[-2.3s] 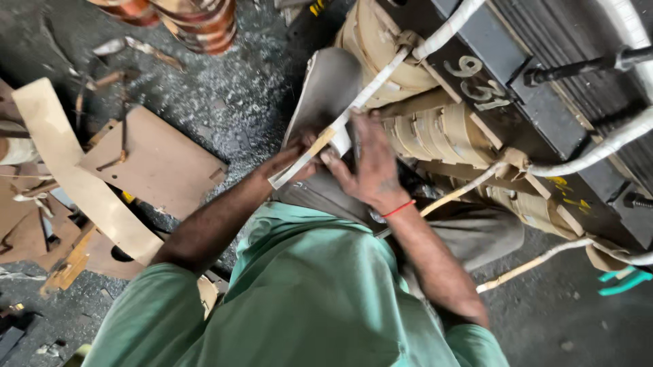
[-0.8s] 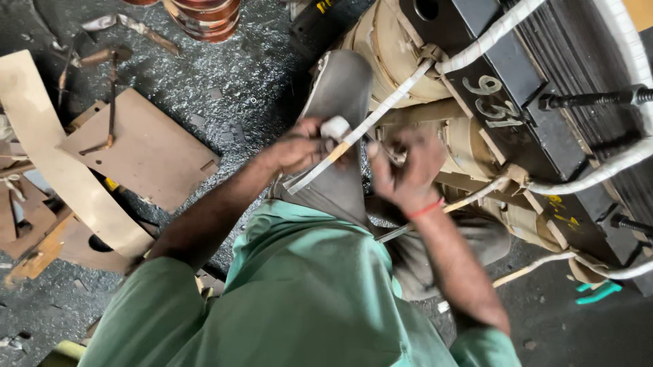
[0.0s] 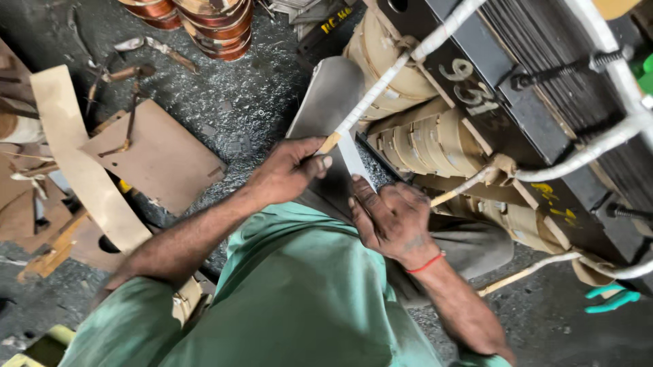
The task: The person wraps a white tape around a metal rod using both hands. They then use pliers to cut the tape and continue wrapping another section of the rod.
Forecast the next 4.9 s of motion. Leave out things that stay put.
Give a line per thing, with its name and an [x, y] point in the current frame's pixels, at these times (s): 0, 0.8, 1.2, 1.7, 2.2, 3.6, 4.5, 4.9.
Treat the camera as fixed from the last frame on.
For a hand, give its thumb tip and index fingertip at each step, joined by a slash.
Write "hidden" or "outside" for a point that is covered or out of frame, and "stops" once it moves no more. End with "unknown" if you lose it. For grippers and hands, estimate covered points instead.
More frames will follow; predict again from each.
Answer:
roll of white tape: [365, 185] [346, 162] [339, 153] [360, 179] hidden [359, 172] [329, 140] [332, 143]
left hand: [328, 164]/[340, 151] [325, 140]/[328, 122] [321, 160]/[337, 151] [337, 161]/[341, 133] [338, 175]/[343, 141] [338, 161]/[328, 139] [346, 171]/[347, 138] [344, 159]/[325, 111]
right hand: [352, 199]/[353, 178] [294, 100]/[307, 75] [319, 163]/[350, 119] [351, 195]/[354, 166] [319, 152]/[320, 137] [359, 189]/[357, 167] [330, 174]/[346, 163] [321, 129]/[313, 90]

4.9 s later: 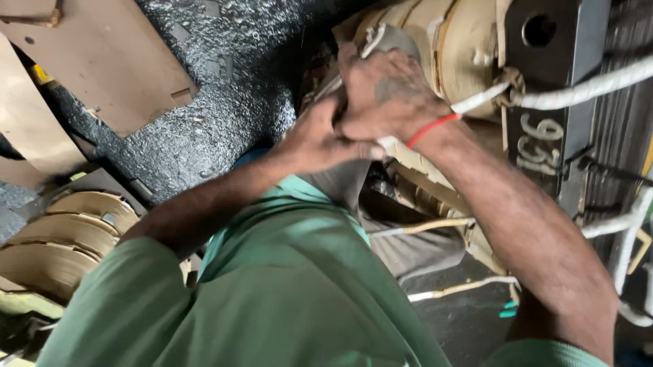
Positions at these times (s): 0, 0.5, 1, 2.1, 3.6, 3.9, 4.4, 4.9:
roll of white tape: [368, 134] [355, 125] [366, 150] [403, 160] [387, 177] [404, 154] [355, 104] [378, 136]
left hand: [378, 159]/[369, 93] [354, 129]/[367, 141] [344, 113]/[345, 142] [359, 132]/[369, 119] [347, 176]/[363, 110] [372, 188]/[396, 110] [362, 98]/[365, 102] [335, 99]/[356, 114]
right hand: [359, 112]/[361, 61] [398, 142]/[423, 119] [354, 153]/[377, 132] [389, 158]/[393, 147] [370, 178]/[380, 157] [388, 156]/[401, 145] [407, 116]/[458, 68] [364, 139]/[390, 115]

